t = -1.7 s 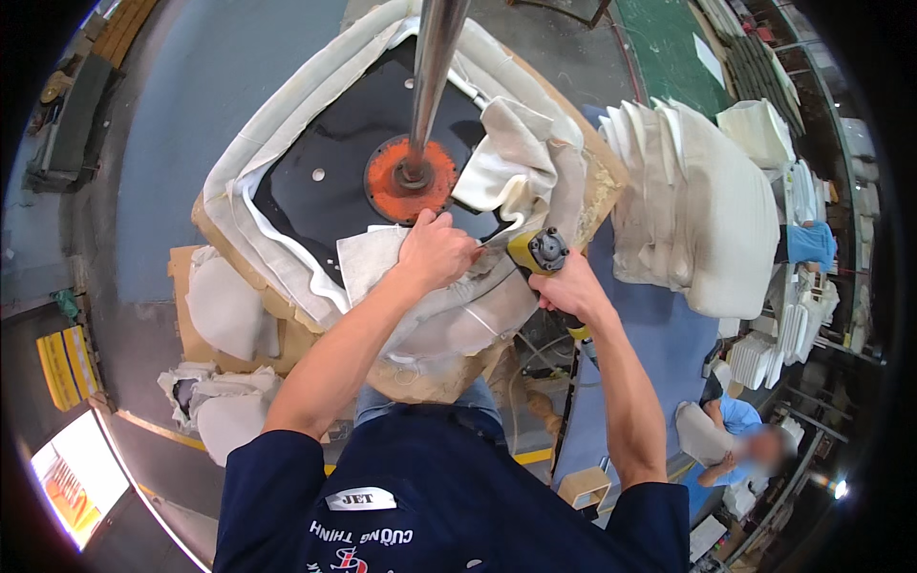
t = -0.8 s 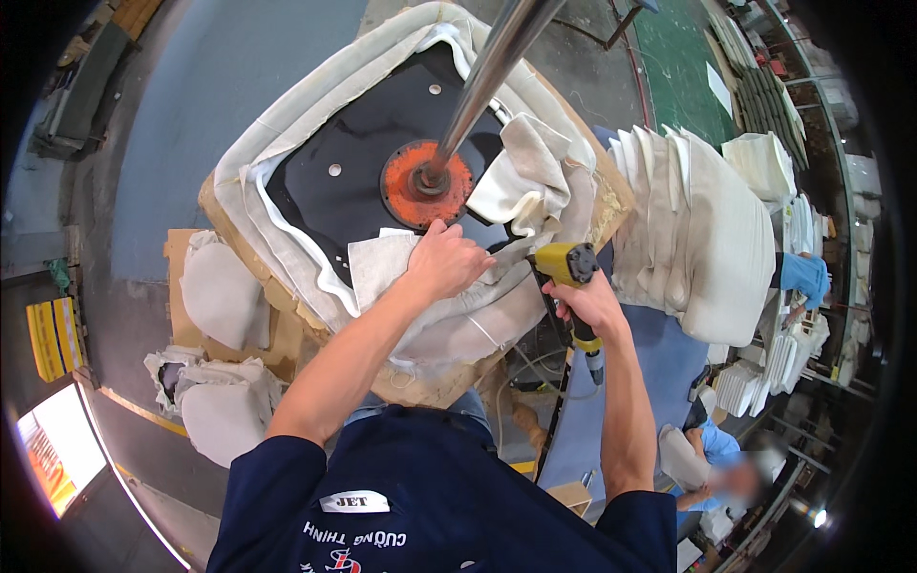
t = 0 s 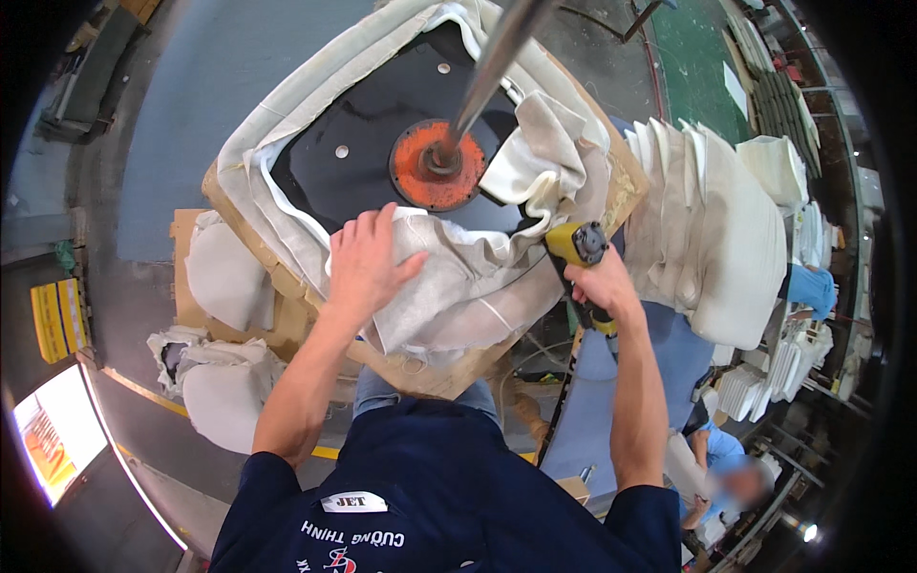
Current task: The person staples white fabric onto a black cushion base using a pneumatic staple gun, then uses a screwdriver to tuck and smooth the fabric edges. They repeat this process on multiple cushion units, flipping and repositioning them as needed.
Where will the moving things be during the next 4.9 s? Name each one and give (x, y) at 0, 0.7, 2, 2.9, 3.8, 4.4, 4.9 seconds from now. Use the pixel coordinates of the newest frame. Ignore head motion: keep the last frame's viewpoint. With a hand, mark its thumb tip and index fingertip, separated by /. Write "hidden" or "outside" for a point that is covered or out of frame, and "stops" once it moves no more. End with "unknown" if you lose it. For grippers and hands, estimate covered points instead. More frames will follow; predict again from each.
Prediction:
yellow pneumatic staple gun: (579, 255) (523, 333) (493, 323) (477, 309) (472, 304) (500, 338) (502, 336)
white fabric cushion with black base: (415, 179) (470, 173) (457, 167) (459, 166) (461, 169) (448, 171) (465, 169)
padded cushion mold on wooden turntable: (427, 201) (490, 200) stops
left hand: (414, 244)/(396, 222) (464, 309)/(465, 291) (464, 225)/(464, 214) (480, 218)/(479, 204) (502, 212)/(503, 206) (464, 300)/(453, 280) (485, 261)/(490, 251)
right hand: (568, 270)/(569, 268) (510, 354)/(517, 325) (475, 351)/(515, 304) (462, 344)/(503, 305) (460, 335)/(500, 301) (483, 357)/(520, 318) (480, 358)/(523, 316)

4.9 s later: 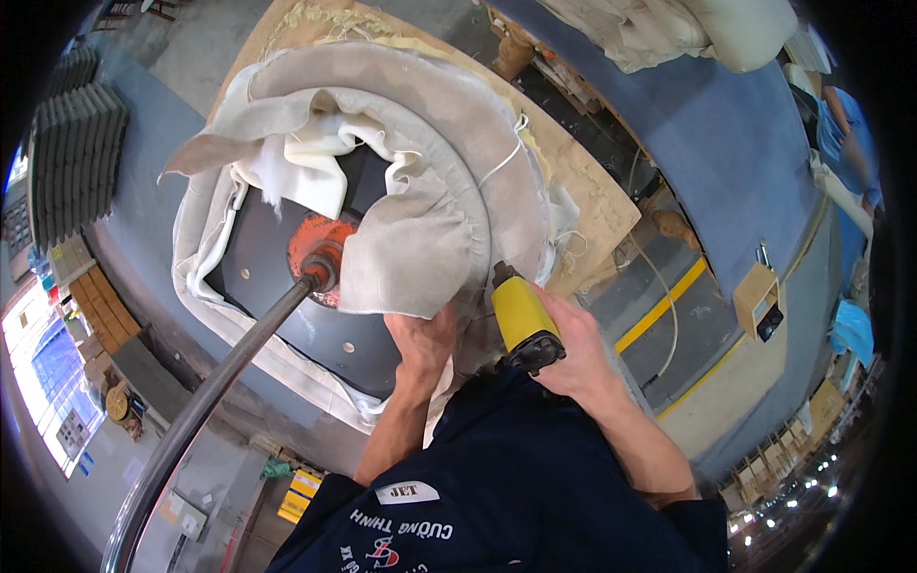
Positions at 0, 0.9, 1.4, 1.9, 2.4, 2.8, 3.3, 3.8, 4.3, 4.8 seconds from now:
yellow pneumatic staple gun: (526, 321) (487, 320) (470, 314) (469, 310) (519, 288) (488, 289) (465, 291) (462, 281) (464, 220) (482, 234)
white fabric cushion with black base: (332, 251) (331, 243) (337, 235) (336, 230) (323, 229) (328, 223) (327, 218) (335, 225) (346, 286) (349, 281)
left hand: (442, 278)/(437, 262) (421, 256)/(416, 238) (422, 238)/(421, 224) (421, 215)/(427, 208) (449, 261)/(437, 251) (446, 254)/(429, 226) (435, 232)/(432, 212) (432, 215)/(427, 193) (501, 307)/(481, 261) (502, 291)/(476, 243)
right hand: (524, 358)/(528, 281) (489, 355)/(498, 279) (476, 350)/(493, 281) (479, 344)/(489, 274) (509, 318)/(507, 266) (481, 318)/(479, 260) (471, 324)/(472, 264) (472, 306)/(476, 265) (461, 252)/(473, 249) (477, 264)/(483, 252)

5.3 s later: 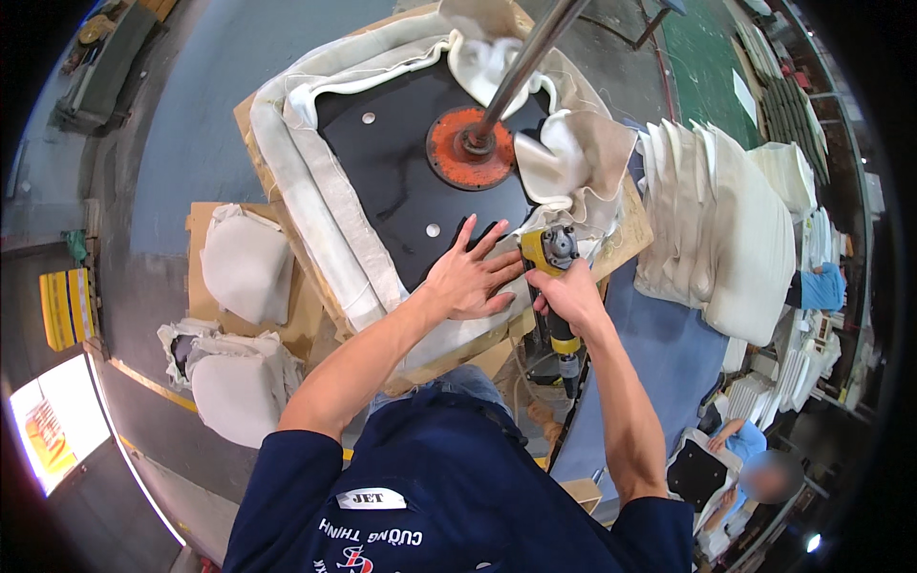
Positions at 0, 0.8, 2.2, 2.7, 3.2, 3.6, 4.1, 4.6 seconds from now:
yellow pneumatic staple gun: (552, 261) (553, 258) (561, 382) (593, 406) (617, 355) (632, 363) stops
white fabric cushion with black base: (437, 179) (436, 179) (450, 170) (454, 152) (432, 144) (445, 160) stops
padded cushion mold on wooden turntable: (444, 193) (444, 193) (444, 193) (415, 165) (421, 169) (442, 174) (455, 168) (455, 168)
left hand: (511, 298)/(524, 262) (504, 313)/(523, 266) (444, 298)/(476, 266) (452, 286)/(443, 259) (425, 296)/(414, 269) (356, 277)/(352, 233) (393, 221)/(366, 187) (391, 214)/(370, 178)
right hand: (534, 272)/(532, 276) (531, 271)/(534, 270) (550, 389)/(563, 379) (590, 397)/(592, 402) (597, 342)/(617, 343) (629, 305)/(659, 297) (563, 254)/(588, 234) (560, 257)/(591, 244)

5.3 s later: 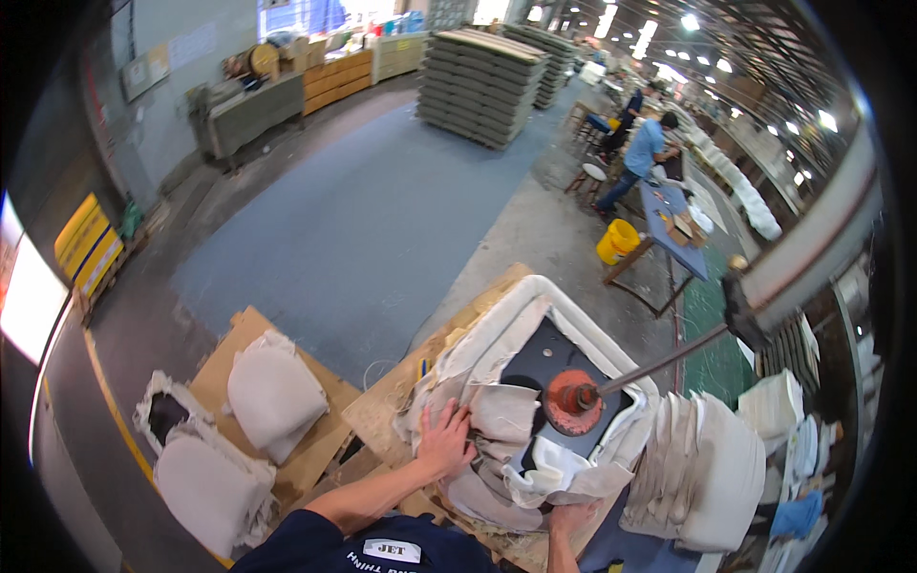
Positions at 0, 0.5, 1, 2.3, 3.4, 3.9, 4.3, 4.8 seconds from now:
white fabric cushion with black base: (537, 408) (546, 406) (548, 414) (545, 488) (542, 492) (537, 488) (523, 485) (530, 479)
left hand: (472, 446)/(468, 414) (470, 437)/(457, 403) (457, 414)/(452, 413) (357, 454)/(383, 426) (614, 457)/(614, 425) (517, 421)/(514, 389) (417, 490)/(408, 474) (415, 481)/(408, 468)
right hand: (562, 494)/(592, 485) (552, 489)/(580, 473) (560, 483)/(570, 473) (613, 548)/(616, 536) (596, 523)/(597, 515) (599, 524)/(596, 515) (554, 497)/(562, 473) (518, 390)/(515, 380)

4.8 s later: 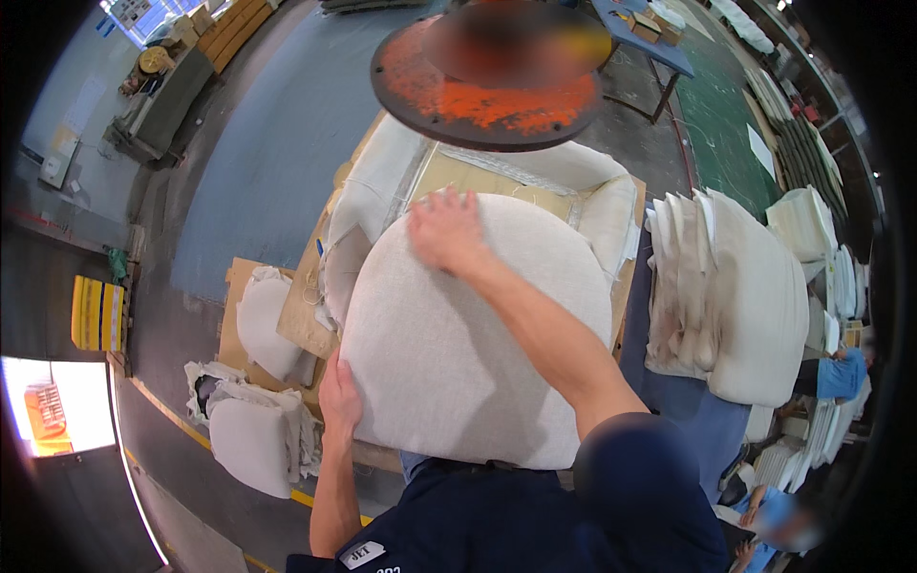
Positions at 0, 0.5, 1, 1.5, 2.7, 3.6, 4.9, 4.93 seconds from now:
white fabric cushion with black base: (476, 329) (479, 327) (476, 328) (462, 324) (216, 316) (237, 456) (270, 399) (265, 392)
left hand: (340, 362)/(341, 348) (341, 357)/(346, 347) (333, 347)/(348, 339) (333, 343)/(344, 335) (210, 381)/(233, 357) (204, 510)/(214, 489) (232, 436)/(237, 429) (225, 432)/(230, 424)
right hand: (417, 223)/(421, 213) (600, 285)/(605, 269) (619, 323)/(602, 316) (605, 286)/(598, 278) (115, 460)/(98, 345) (266, 381)/(280, 397) (314, 350)/(314, 355) (306, 344)/(305, 347)

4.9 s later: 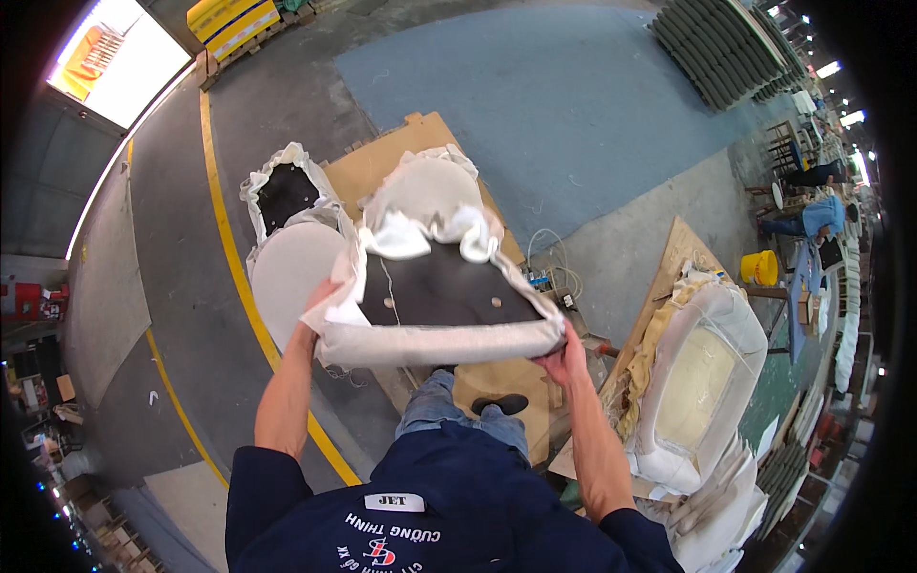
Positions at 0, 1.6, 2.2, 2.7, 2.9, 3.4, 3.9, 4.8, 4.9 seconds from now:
white fabric cushion with black base: (437, 291) (474, 246) stops
white fabric cushion with black base: (746, 514) (746, 514) (746, 514) (716, 538) (718, 527) (729, 546) (718, 522) (716, 445) (713, 423)
left hand: (345, 282)/(352, 277) outside outside (639, 450)/(653, 433) (635, 454)/(654, 434) (684, 465)/(683, 447) (711, 465)/(694, 459) (733, 373)/(732, 351) (721, 352)/(722, 322)
right hand: (564, 320)/(545, 312) (619, 448)/(637, 440) (654, 446)/(659, 437) (666, 552)/(659, 549) (675, 552)/(665, 548) (661, 535)/(658, 528) (653, 572)/(643, 561) (741, 469)/(736, 458) (743, 448)/(738, 439)

